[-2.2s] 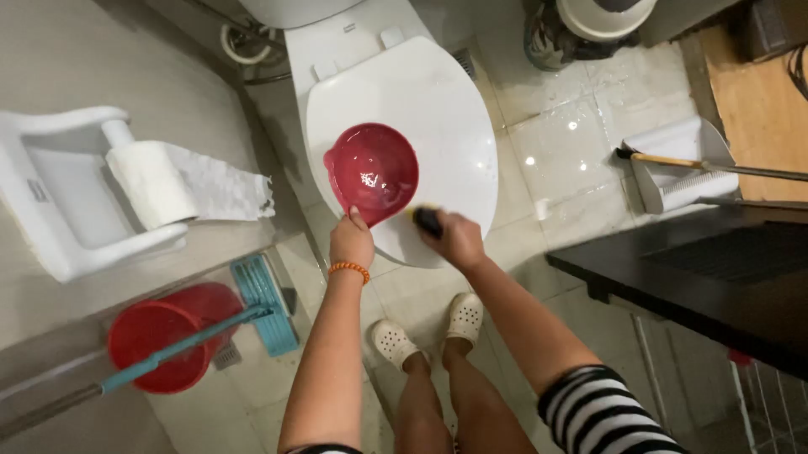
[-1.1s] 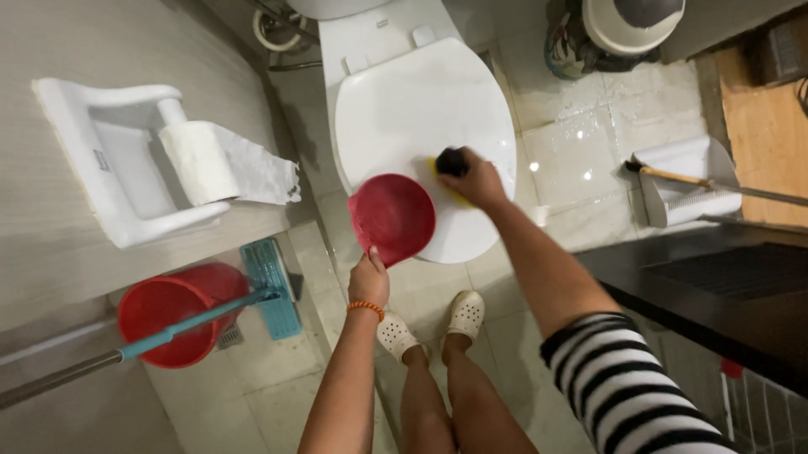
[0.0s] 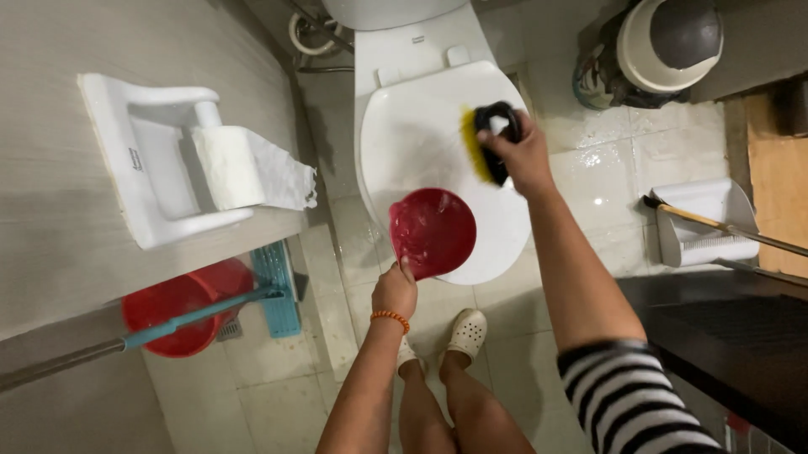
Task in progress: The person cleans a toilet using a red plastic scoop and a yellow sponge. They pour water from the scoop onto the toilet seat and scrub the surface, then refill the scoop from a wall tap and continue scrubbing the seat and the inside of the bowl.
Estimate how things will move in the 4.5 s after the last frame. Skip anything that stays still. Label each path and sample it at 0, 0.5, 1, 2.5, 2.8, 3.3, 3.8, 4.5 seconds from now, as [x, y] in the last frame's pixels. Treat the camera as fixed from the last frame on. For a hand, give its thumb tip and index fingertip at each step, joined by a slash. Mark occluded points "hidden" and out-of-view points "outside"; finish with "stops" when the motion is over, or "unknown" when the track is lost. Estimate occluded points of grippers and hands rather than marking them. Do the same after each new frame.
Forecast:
red plastic scoop: [432, 233] [435, 234] [417, 216] [416, 136] [419, 137] [415, 130] [411, 130] [396, 106]
black and yellow scrub brush: [490, 143] [430, 127] [445, 129] [394, 60] [413, 76] [413, 44] [427, 57] [459, 93]
left hand: [405, 259]/[404, 270] [406, 258]/[407, 272] [387, 239]/[392, 255] [386, 159]/[388, 184] [390, 158]/[393, 180] [388, 153]/[390, 176] [385, 153]/[392, 178] [377, 143]/[380, 158]
right hand: [482, 134]/[490, 119] [423, 141]/[428, 123] [435, 145]/[448, 117] [399, 75]/[394, 58] [424, 79]/[413, 67] [418, 48]/[411, 36] [433, 73]/[419, 57] [450, 104]/[459, 87]

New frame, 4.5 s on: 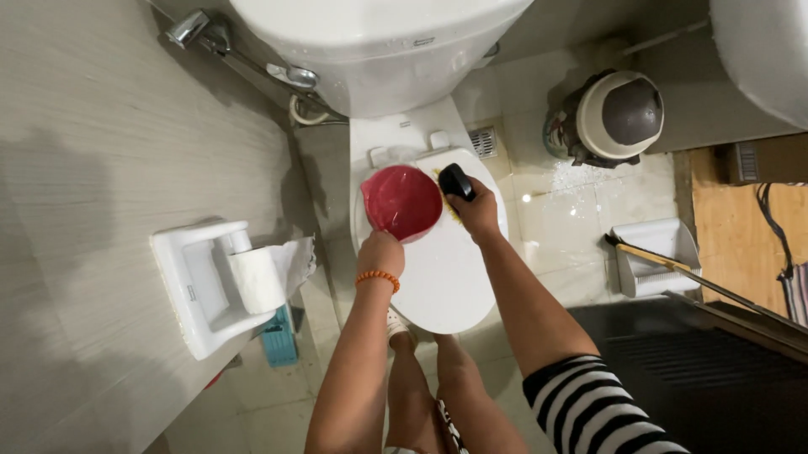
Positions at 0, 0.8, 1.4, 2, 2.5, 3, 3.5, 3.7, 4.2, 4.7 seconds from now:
red plastic scoop: [403, 203] [395, 254] [409, 251] [408, 264] [410, 304] [402, 315] [390, 358] [388, 375] [362, 367] [342, 357]
black and yellow scrub brush: [456, 187] [436, 177] [494, 198] [462, 274] [470, 310] [495, 321] [463, 336] [438, 347] [434, 304] [400, 300]
left hand: [387, 237]/[389, 246] [384, 285]/[385, 290] [391, 282]/[388, 290] [392, 297]/[388, 300] [391, 338]/[387, 342] [383, 350]/[379, 353] [369, 396]/[366, 401] [367, 410]/[360, 416] [343, 406]/[339, 417] [328, 396]/[333, 404]
right hand: [448, 197]/[455, 181] [428, 189]/[439, 171] [484, 204]/[493, 191] [459, 284]/[470, 270] [467, 324]/[484, 312] [483, 334]/[501, 322] [458, 351]/[474, 331] [437, 360]/[441, 341] [430, 315]/[444, 303] [399, 311]/[404, 296]

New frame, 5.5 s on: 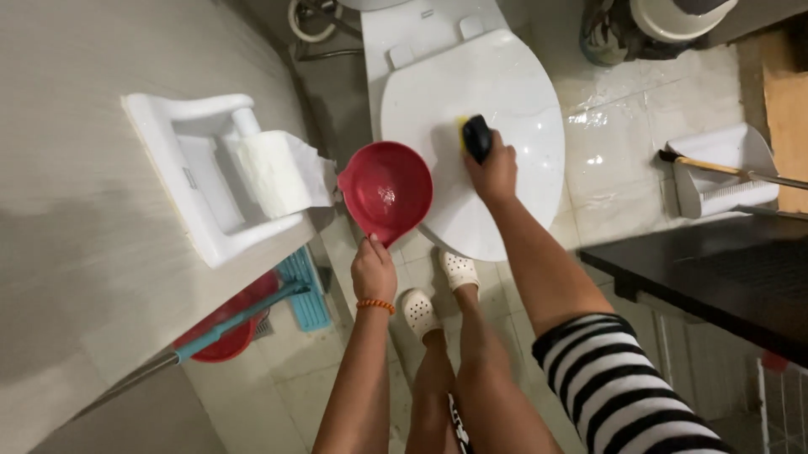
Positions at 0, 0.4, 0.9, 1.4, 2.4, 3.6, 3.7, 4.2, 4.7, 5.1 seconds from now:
red plastic scoop: [386, 192] [399, 185] [491, 126] [501, 126] [475, 140] stops
black and yellow scrub brush: [476, 139] [473, 90] [540, 168] [498, 219] [386, 204] [371, 190] [366, 167] [373, 91] [384, 219] [399, 267]
left hand: [375, 237]/[380, 246] [387, 230]/[391, 234] [471, 171]/[468, 177] [486, 183]/[466, 169] [394, 206]/[380, 210] [382, 201]/[360, 193] [378, 180]/[351, 168] [376, 112]/[358, 95] [398, 227]/[384, 218] [392, 276]/[409, 274]
right hand: [463, 159]/[480, 143] [462, 111]/[476, 86] [527, 179]/[546, 161] [490, 232]/[503, 227] [401, 238]/[397, 213] [400, 211]/[394, 196] [402, 207]/[395, 194] [404, 207]/[397, 196] [410, 235]/[406, 218] [406, 290]/[409, 271]

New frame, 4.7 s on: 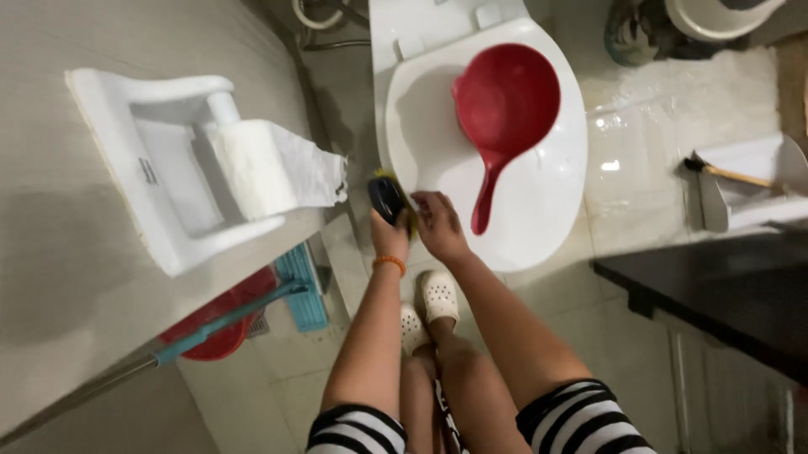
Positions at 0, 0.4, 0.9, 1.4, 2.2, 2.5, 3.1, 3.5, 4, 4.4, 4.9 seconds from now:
red plastic scoop: [506, 106] [506, 106] [506, 106] [506, 106] [510, 86] [509, 76] [507, 98] [501, 106] [432, 176] [390, 144] [417, 144]
black and yellow scrub brush: [390, 199] [407, 250] [399, 215] [468, 271] [537, 208] [545, 194] [523, 193] [580, 119] [499, 231] [459, 178] [490, 189]
left hand: [406, 208]/[391, 198] [399, 261]/[418, 260] [382, 261]/[364, 238] [432, 289]/[434, 275] [512, 185]/[472, 164] [521, 153]/[499, 156] [505, 159]/[478, 159] [502, 174]/[481, 171] [427, 238]/[413, 251] [392, 229]/[364, 235] [409, 202]/[417, 232]
right hand: [419, 214]/[415, 195] [414, 275]/[418, 254] [383, 242]/[393, 230] [450, 291]/[456, 284] [534, 218]/[535, 209] [545, 208]/[552, 195] [523, 198]/[531, 187] [571, 125]/[585, 118] [501, 208]/[504, 210] [464, 153]/[461, 161] [488, 207]/[493, 189]

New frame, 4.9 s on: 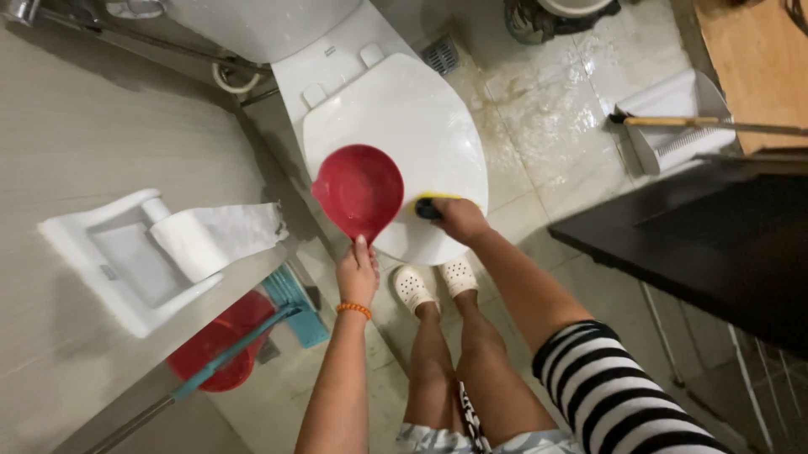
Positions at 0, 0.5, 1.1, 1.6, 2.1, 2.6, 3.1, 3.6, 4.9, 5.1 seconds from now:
red plastic scoop: [359, 192] [371, 188] [381, 179] [382, 177] [388, 203] [389, 203] [408, 196] [402, 205] [272, 157] [216, 134]
black and yellow scrub brush: [433, 207] [439, 188] [397, 66] [447, 164] [449, 206] [457, 196] [457, 214] [442, 248] [361, 186] [346, 131]
left hand: [361, 236]/[373, 256] [375, 223]/[388, 240] [378, 209]/[391, 228] [381, 212]/[389, 222] [389, 236]/[396, 247] [390, 238]/[400, 248] [412, 237]/[425, 248] [396, 264]/[414, 277] [274, 247]/[280, 264] [200, 211]/[216, 228]
right hand: [434, 222]/[436, 207] [436, 200]/[442, 186] [398, 83]/[407, 59] [444, 169]/[455, 160] [444, 212]/[443, 194] [454, 210]/[461, 197] [435, 212]/[448, 206] [423, 230]/[441, 225] [353, 156]/[347, 155] [333, 93]/[325, 87]

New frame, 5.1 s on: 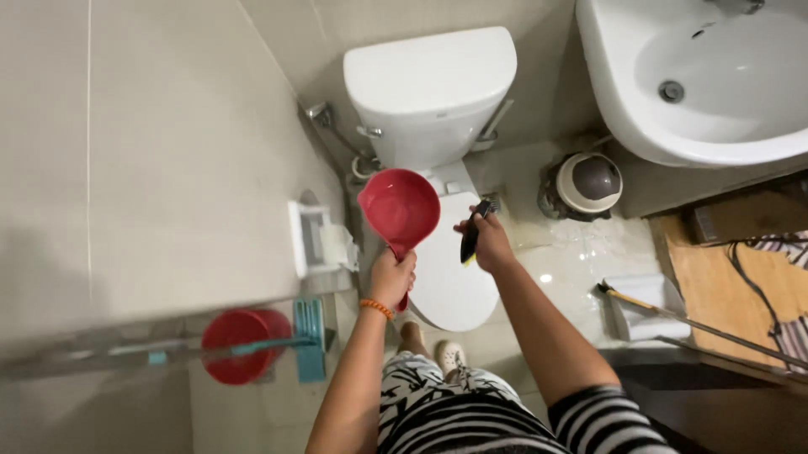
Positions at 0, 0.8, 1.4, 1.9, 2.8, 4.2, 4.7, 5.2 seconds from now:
red plastic scoop: [399, 211] [356, 66] [361, 45] [341, 59] [358, 86] [391, 168] [418, 149] [423, 151]
black and yellow scrub brush: [475, 232] [441, 88] [420, 78] [448, 22] [404, 59] [425, 168] [440, 156] [434, 148]
left hand: [414, 247]/[412, 259] [376, 111]/[368, 117] [383, 94]/[375, 103] [357, 100]/[363, 120] [351, 120]/[357, 136] [384, 191]/[386, 211] [429, 173]/[414, 194] [428, 158]/[421, 185]
right hand: [477, 212]/[470, 207] [429, 73]/[427, 73] [423, 85]/[429, 77] [451, 7]/[449, 8] [400, 47]/[405, 49] [440, 161]/[432, 165] [440, 182]/[442, 184] [437, 176]/[439, 178]

